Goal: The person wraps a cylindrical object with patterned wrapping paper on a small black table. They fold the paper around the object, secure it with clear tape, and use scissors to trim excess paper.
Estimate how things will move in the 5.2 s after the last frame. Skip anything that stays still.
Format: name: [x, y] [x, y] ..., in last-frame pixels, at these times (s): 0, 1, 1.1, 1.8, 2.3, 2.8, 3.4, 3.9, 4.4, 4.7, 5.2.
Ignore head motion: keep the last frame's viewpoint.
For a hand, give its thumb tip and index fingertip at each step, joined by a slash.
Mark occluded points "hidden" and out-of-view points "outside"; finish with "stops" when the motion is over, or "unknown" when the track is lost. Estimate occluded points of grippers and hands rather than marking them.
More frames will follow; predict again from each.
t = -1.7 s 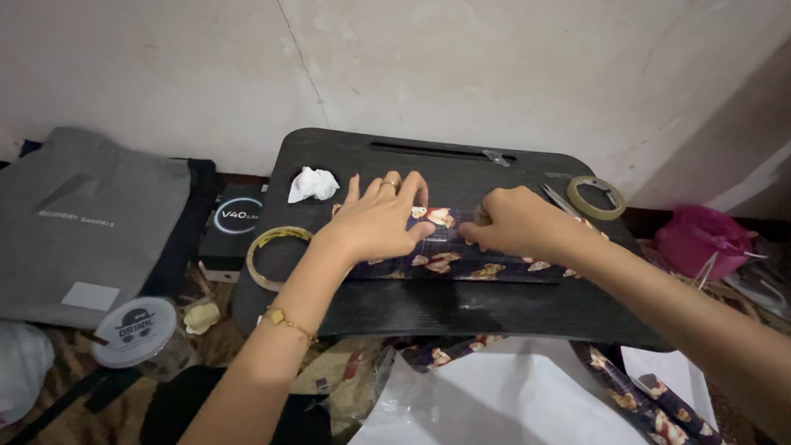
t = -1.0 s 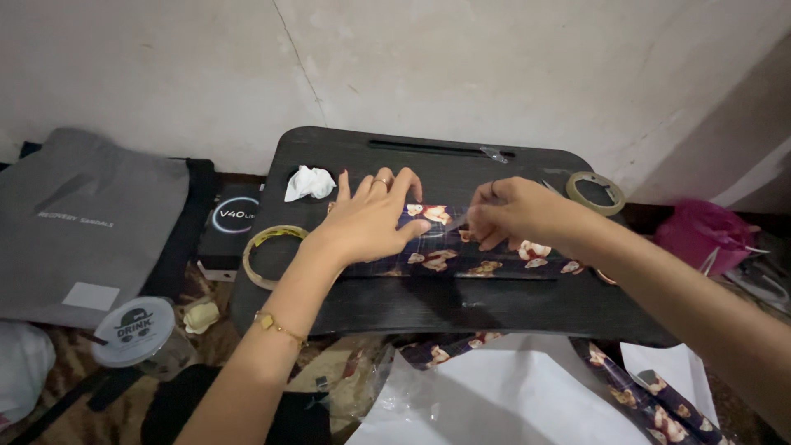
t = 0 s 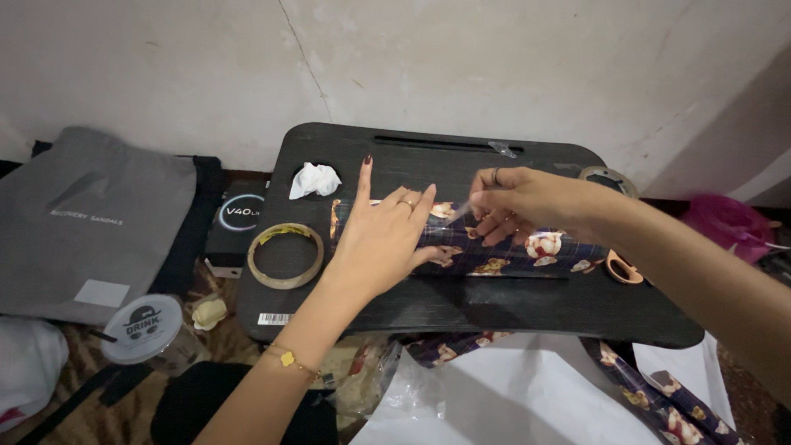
strip of clear tape: [459, 213] [450, 206] [450, 208] [450, 210] [456, 210] [460, 220] [472, 219] [483, 195] [503, 180] stops
left hand: [438, 257]/[428, 184] [432, 256]/[428, 187] [436, 258]/[428, 185] [448, 258]/[427, 180] [443, 226]/[416, 233] [429, 218]/[411, 233] [432, 220]/[416, 239] [470, 231]/[461, 193] [488, 239]/[480, 217] [508, 287]/[501, 239] [508, 254]/[510, 234]
right hand: [470, 194]/[481, 213] [466, 186]/[475, 210] [460, 185]/[464, 208] [471, 181]/[468, 207] [479, 185]/[476, 209] [490, 207]/[492, 225] [490, 192]/[494, 220] [506, 166]/[509, 192] [536, 158]/[529, 174] [533, 161]/[526, 179] [531, 163]/[525, 178]

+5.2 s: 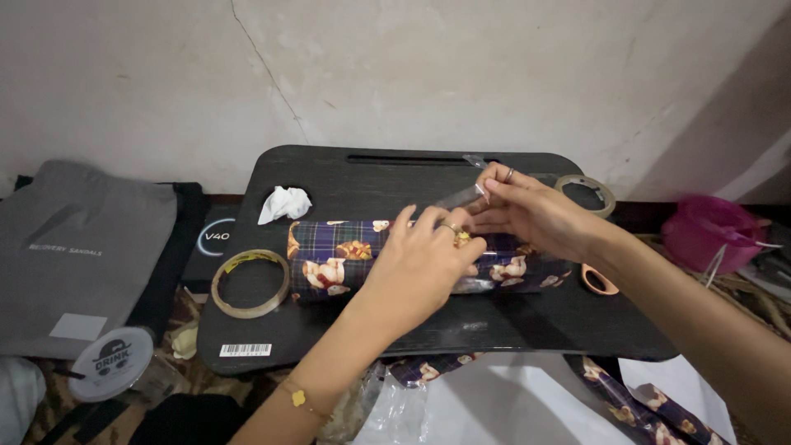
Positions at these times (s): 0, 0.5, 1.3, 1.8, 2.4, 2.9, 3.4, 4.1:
strip of clear tape: [459, 198] [467, 187] [504, 224] [510, 238] [496, 222] [481, 212] [472, 215] [471, 206]
left hand: [468, 271]/[468, 251] [455, 249]/[460, 240] [451, 254]/[458, 239] [468, 260]/[458, 247] [471, 257]/[457, 247] [400, 258]/[397, 245] [380, 254]/[376, 244] [440, 241]/[414, 209]
right hand: [489, 178]/[484, 193] [506, 170]/[496, 188] [521, 261]/[542, 228] [524, 258]/[534, 235] [501, 263]/[520, 224] [488, 252]/[512, 216] [492, 254]/[503, 213] [495, 261]/[507, 198]

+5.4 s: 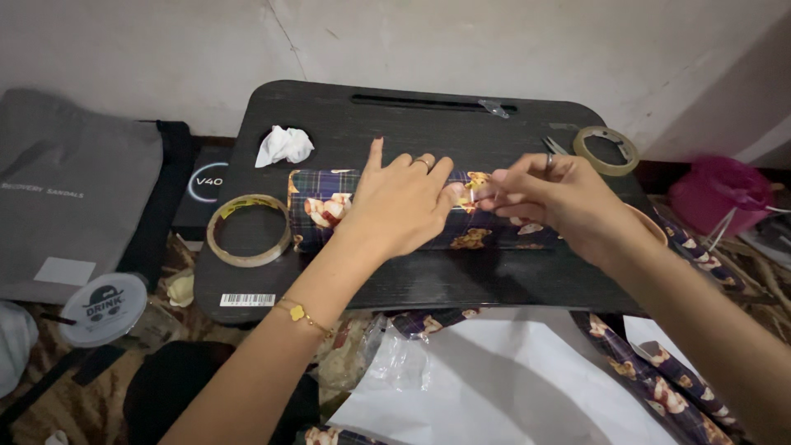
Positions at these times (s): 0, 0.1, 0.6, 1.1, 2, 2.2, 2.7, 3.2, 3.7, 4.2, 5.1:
strip of clear tape: [480, 193] [482, 191] [474, 181] [467, 185] [466, 179] [454, 180] [502, 137] [510, 137] [499, 140] [506, 119] [455, 186]
left hand: [453, 186]/[443, 163] [455, 186]/[442, 166] [452, 177]/[441, 176] [440, 161]/[418, 179] [439, 181]/[419, 185] [431, 193]/[423, 164] [450, 209]/[430, 190] [444, 194]/[436, 192] [443, 206]/[419, 184] [440, 203]/[438, 167] [440, 199]/[442, 162]
right hand: [504, 174]/[500, 187] [508, 172]/[507, 186] [501, 163]/[492, 175] [498, 167]/[486, 180] [493, 162]/[473, 182] [494, 160]/[471, 181] [551, 119]/[541, 140] [514, 211]/[512, 144] [513, 204]/[504, 144] [510, 191]/[505, 126] [501, 172]/[503, 189]

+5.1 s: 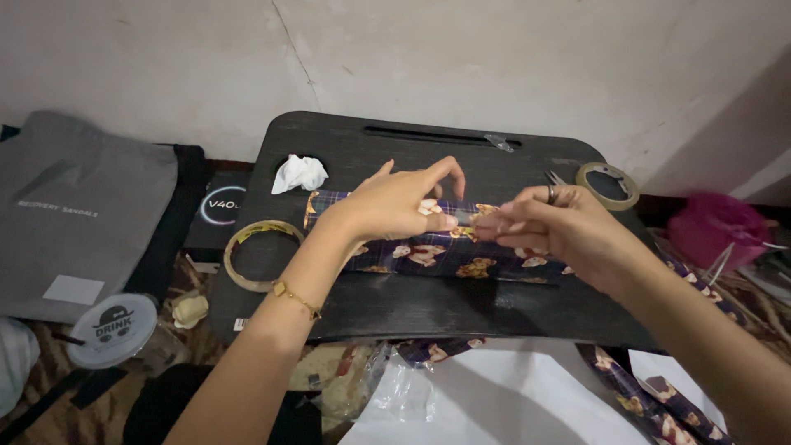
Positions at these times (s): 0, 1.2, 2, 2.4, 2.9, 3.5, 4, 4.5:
strip of clear tape: [466, 215] [472, 229] [477, 230] [486, 226] [487, 224] [484, 228] [484, 227] hidden
left hand: [452, 227]/[454, 192] [455, 228]/[462, 211] [456, 226]/[456, 225] [454, 225]/[457, 225] [450, 225]/[454, 225] stops
right hand: [510, 203]/[512, 219] [505, 195]/[498, 214] [503, 192]/[502, 209] [510, 211]/[519, 226] [515, 217]/[522, 233] [511, 227]/[527, 243] [511, 231]/[549, 246] [480, 260]/[481, 212]

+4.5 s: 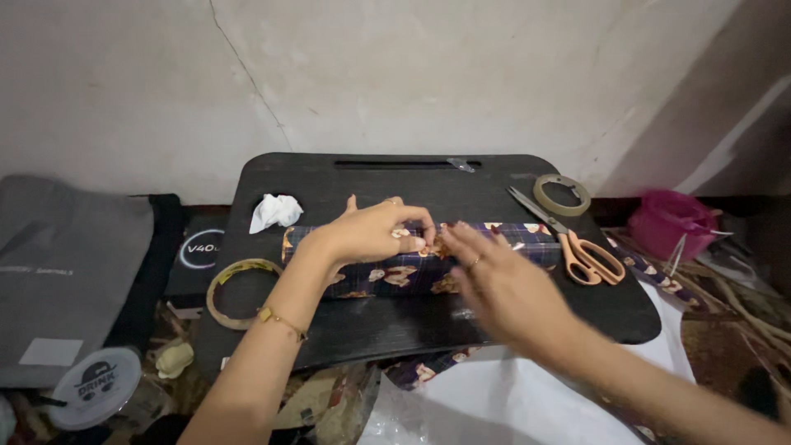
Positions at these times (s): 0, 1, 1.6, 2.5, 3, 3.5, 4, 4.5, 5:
gift in plaid teddy-bear wrapping paper: [420, 260] [435, 256] [436, 256] [426, 247] [449, 259] [429, 283] [413, 261] [436, 243] [443, 243]
left hand: [423, 249]/[424, 245] [455, 301]/[457, 234] [430, 301]/[429, 239] [452, 298]/[447, 236] [390, 288]/[364, 243] [375, 339]/[341, 329] [378, 250]/[375, 251] [392, 356]/[384, 318] [448, 373]/[441, 328]
right hand: [455, 278]/[451, 233] [490, 292]/[497, 236] [445, 304]/[453, 242] [459, 289]/[452, 223] [488, 264]/[454, 217] [431, 220]/[397, 219] [433, 253]/[449, 213] [530, 285]/[535, 258] [478, 374]/[470, 326]

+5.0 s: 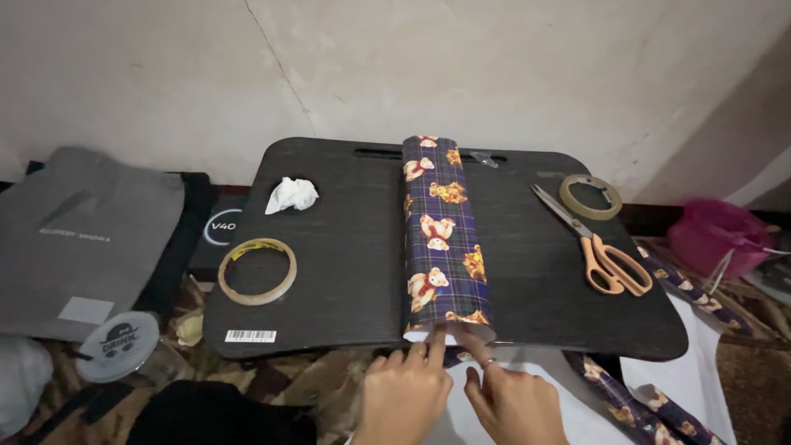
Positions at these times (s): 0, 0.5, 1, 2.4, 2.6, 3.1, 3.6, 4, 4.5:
gift in plaid teddy-bear wrapping paper: [444, 240] [439, 246] [436, 240] [438, 229] [435, 230] [434, 229] [421, 228] [431, 230] [431, 233]
left hand: [439, 372]/[435, 326] [447, 378]/[429, 331] [447, 371]/[432, 334] [432, 273]/[408, 280] [435, 277]/[409, 290] [439, 273]/[417, 293] [423, 281]/[400, 247] [437, 250]/[455, 213] [435, 249]/[447, 209]
right hand: [471, 377]/[467, 327] [506, 362]/[510, 343] [455, 303]/[459, 295] [470, 273]/[468, 254] [445, 272]/[446, 237] [437, 278]/[453, 230] [443, 279]/[438, 263] [448, 284]/[445, 270] [457, 263]/[459, 209]

